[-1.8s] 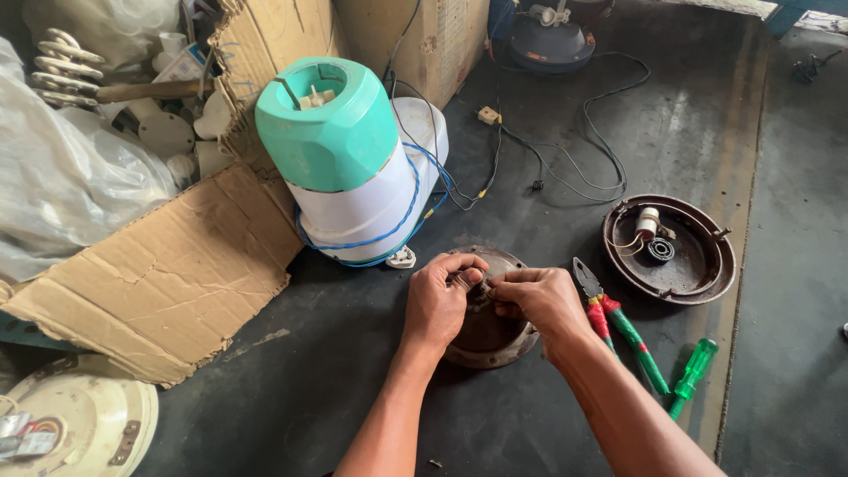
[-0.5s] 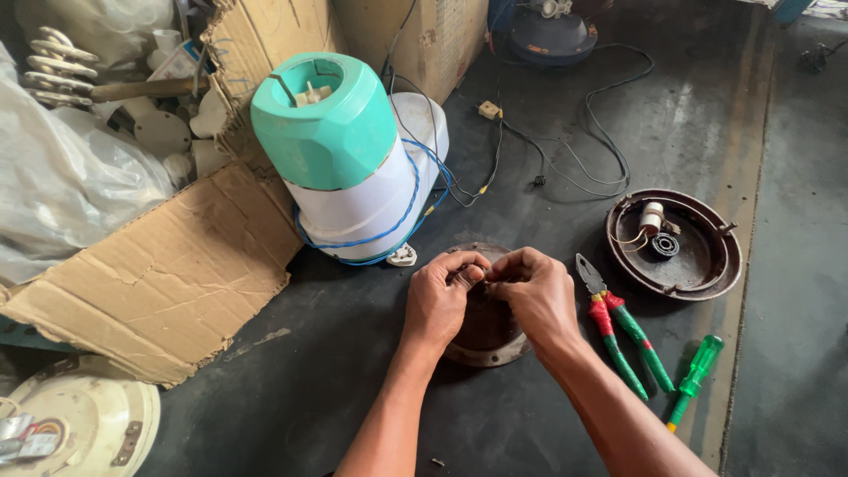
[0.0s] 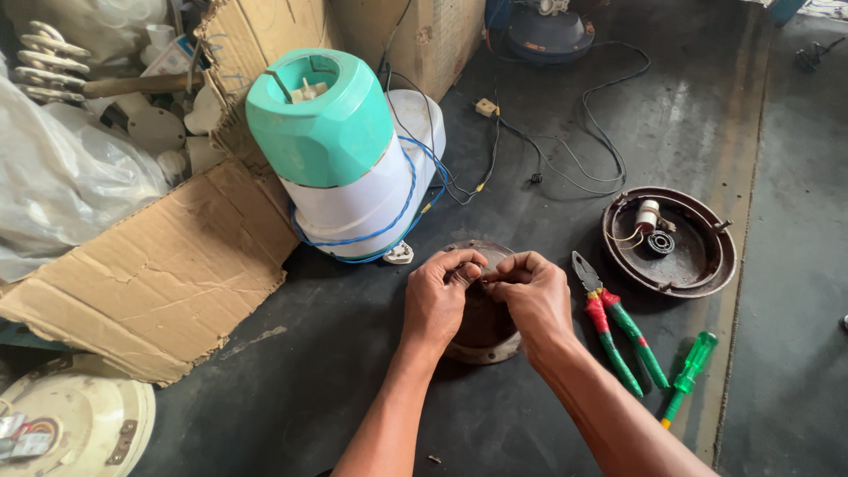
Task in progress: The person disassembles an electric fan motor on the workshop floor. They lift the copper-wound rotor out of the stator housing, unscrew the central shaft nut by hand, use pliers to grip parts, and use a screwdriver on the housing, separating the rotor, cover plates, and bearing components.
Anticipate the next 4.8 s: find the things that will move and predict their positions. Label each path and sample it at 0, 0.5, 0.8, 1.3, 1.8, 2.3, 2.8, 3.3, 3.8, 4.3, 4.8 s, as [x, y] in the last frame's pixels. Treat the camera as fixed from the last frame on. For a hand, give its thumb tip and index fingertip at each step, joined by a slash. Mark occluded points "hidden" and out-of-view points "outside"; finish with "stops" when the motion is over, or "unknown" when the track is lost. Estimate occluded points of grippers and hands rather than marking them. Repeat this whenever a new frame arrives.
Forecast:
left hand: [478, 266]/[478, 260] [499, 281]/[490, 265] [502, 295]/[487, 280] [494, 294]/[480, 296] [490, 306]/[486, 286] [488, 300]/[490, 278] [490, 302]/[490, 279] [489, 302]/[490, 278] [493, 302]/[491, 277] [493, 300]/[490, 278] [492, 290]/[487, 274]
right hand: [492, 288]/[497, 274] [503, 292]/[507, 280] [508, 322]/[505, 309] [519, 328]/[510, 314] [516, 314]/[544, 282] [517, 312]/[544, 288] [517, 312]/[545, 289] [517, 314]/[546, 290] [518, 312]/[547, 289] [518, 312]/[546, 289] [519, 319]/[544, 289]

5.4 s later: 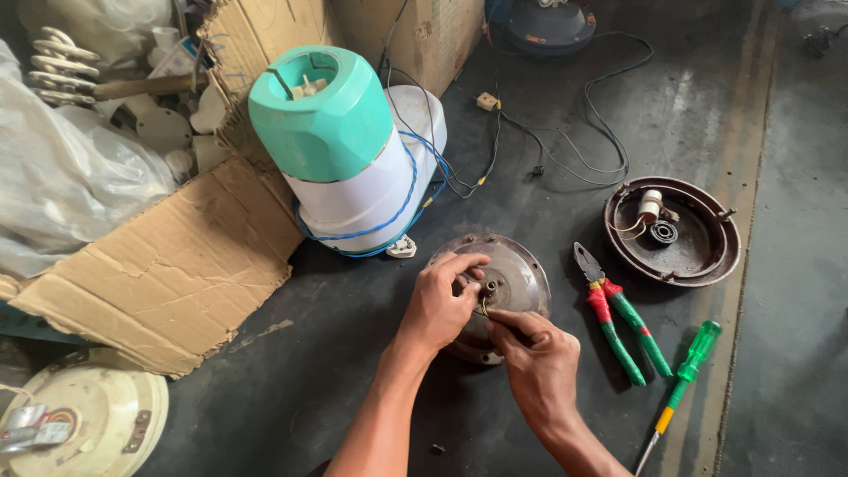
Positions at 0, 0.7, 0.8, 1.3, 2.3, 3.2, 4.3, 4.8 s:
left hand: [477, 285]/[488, 261] [473, 280]/[494, 271] [473, 280]/[494, 270] [474, 278]/[495, 266] [474, 276]/[489, 262] [486, 271]/[476, 262] [484, 274]/[476, 264] [480, 274]/[476, 264]
right hand: [491, 325]/[494, 310] [515, 284]/[517, 281] [514, 286]/[517, 282] [508, 301]/[502, 291] [499, 285]/[534, 268] [508, 284]/[508, 268] [500, 282]/[502, 263] [502, 275]/[496, 281]

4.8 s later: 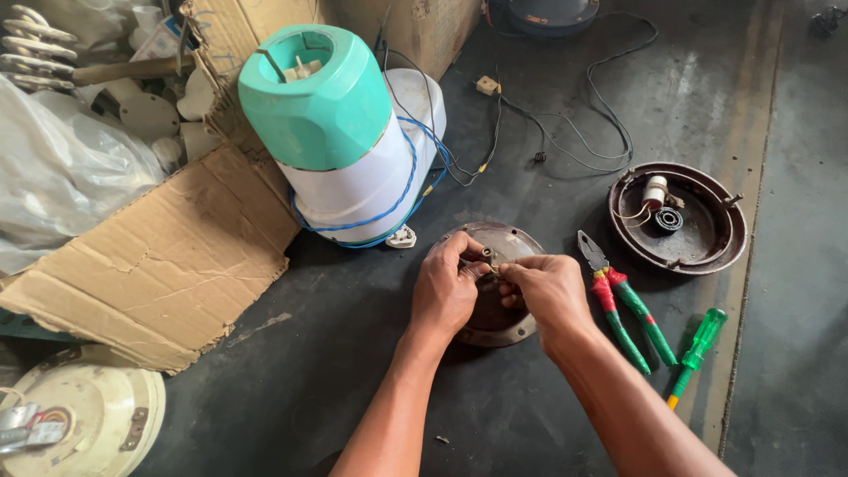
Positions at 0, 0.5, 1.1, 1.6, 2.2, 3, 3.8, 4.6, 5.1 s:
left hand: [479, 263]/[476, 253] [481, 264]/[475, 253] [481, 262]/[477, 255] [485, 262]/[478, 253] [486, 261]/[477, 255] [487, 261]/[481, 254] [505, 275]/[501, 265] [503, 279]/[499, 270] [506, 272]/[499, 258]
right hand: [502, 264]/[496, 269] [498, 266]/[494, 267] [497, 272]/[493, 268] [508, 283]/[500, 270] [504, 272]/[498, 259] [505, 277]/[500, 261] [522, 298]/[509, 278] [519, 290]/[507, 281] [518, 275]/[525, 267]

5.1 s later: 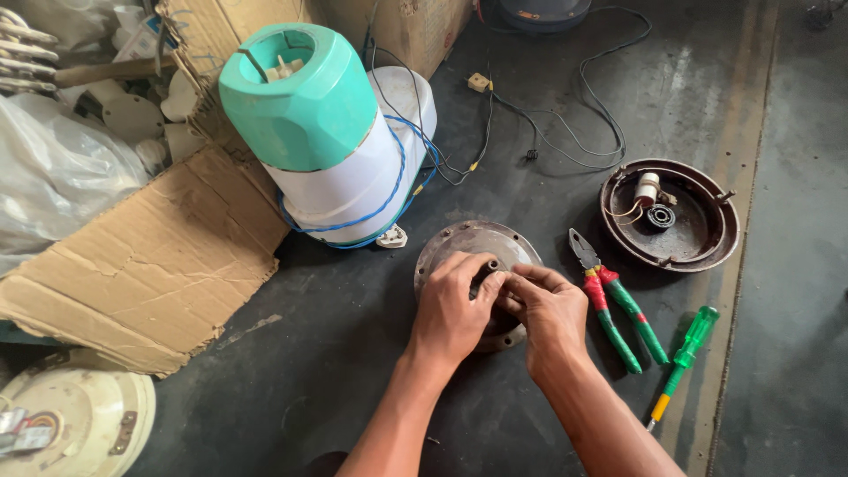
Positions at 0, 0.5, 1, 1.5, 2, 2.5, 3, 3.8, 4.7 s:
left hand: [498, 271]/[491, 257] [483, 252]/[485, 247] stops
right hand: [512, 274]/[519, 265] [498, 274]/[498, 266] [496, 277]/[489, 271] [502, 267]/[509, 251] [494, 284]/[498, 270] [495, 272]/[493, 258] [495, 279]/[495, 269] stops

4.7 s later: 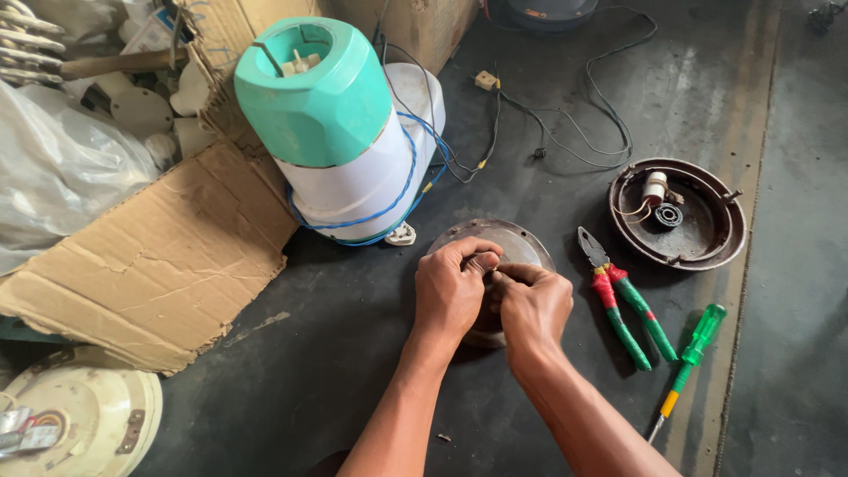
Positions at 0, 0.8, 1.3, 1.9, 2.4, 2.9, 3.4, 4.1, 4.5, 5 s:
left hand: [493, 252]/[495, 248] [494, 254]/[494, 250] [494, 258]/[494, 252] [498, 260]/[495, 251] [494, 248]/[490, 242] [499, 251]/[493, 244] [498, 253]/[494, 247] [497, 253]/[494, 246] [505, 268]/[496, 250] [495, 260]/[491, 251]
right hand: [496, 272]/[496, 265] [502, 271]/[499, 272] [498, 275]/[503, 266] [496, 273]/[502, 270] [490, 259]/[495, 267] [494, 271]/[498, 263] [494, 268]/[497, 268] [494, 268]/[492, 266] [504, 277]/[496, 266] [522, 285]/[518, 267]

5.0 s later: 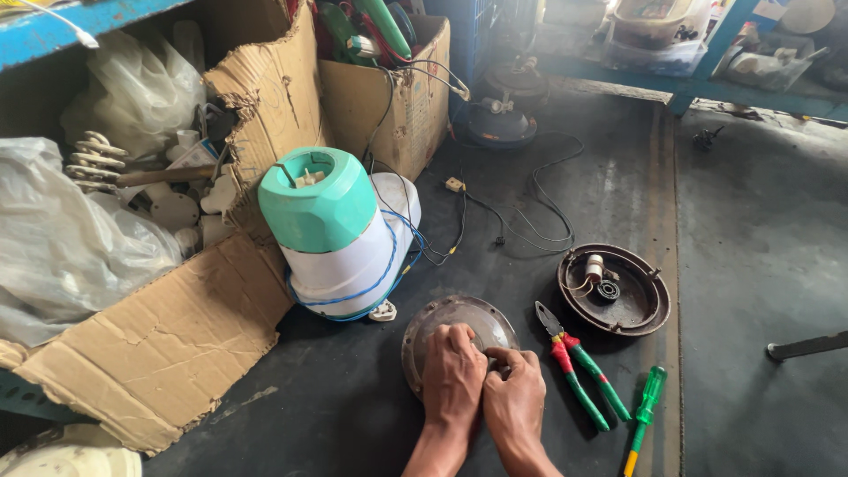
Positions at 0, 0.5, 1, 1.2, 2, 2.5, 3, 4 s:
left hand: [469, 343]/[465, 334] [439, 355]/[461, 332] [439, 359]/[462, 333] [442, 362]/[460, 332] [445, 366]/[463, 336] [456, 362]/[463, 332] [474, 349]/[466, 338] [456, 339]/[447, 318]
right hand: [496, 367]/[492, 350] [476, 363]/[483, 356] [468, 352]/[468, 353] [470, 351]/[470, 347] [474, 380]/[469, 359] [483, 362]/[468, 349] [508, 357]/[521, 340] [496, 376]/[503, 377]

